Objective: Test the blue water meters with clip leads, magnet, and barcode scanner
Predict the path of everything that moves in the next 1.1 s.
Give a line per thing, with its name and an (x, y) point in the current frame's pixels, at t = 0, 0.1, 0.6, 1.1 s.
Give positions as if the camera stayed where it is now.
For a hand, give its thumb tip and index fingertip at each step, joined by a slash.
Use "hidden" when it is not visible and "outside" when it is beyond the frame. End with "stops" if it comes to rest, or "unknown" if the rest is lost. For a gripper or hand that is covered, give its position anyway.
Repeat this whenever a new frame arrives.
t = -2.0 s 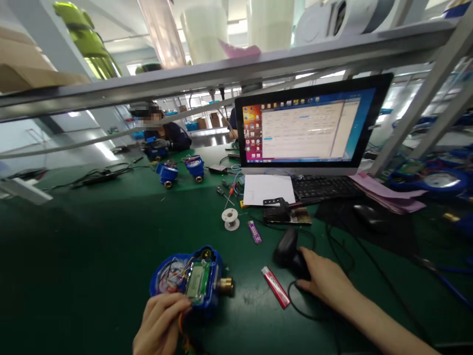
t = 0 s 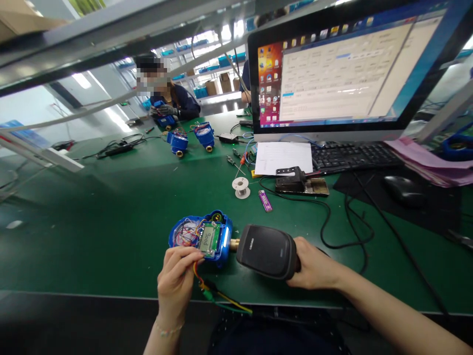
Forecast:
black handheld barcode scanner: (269, 252) (269, 251) (275, 247) (280, 232)
right hand: (289, 274)/(286, 266) (288, 274)/(285, 265) (294, 271)/(291, 264) (298, 251)/(293, 241)

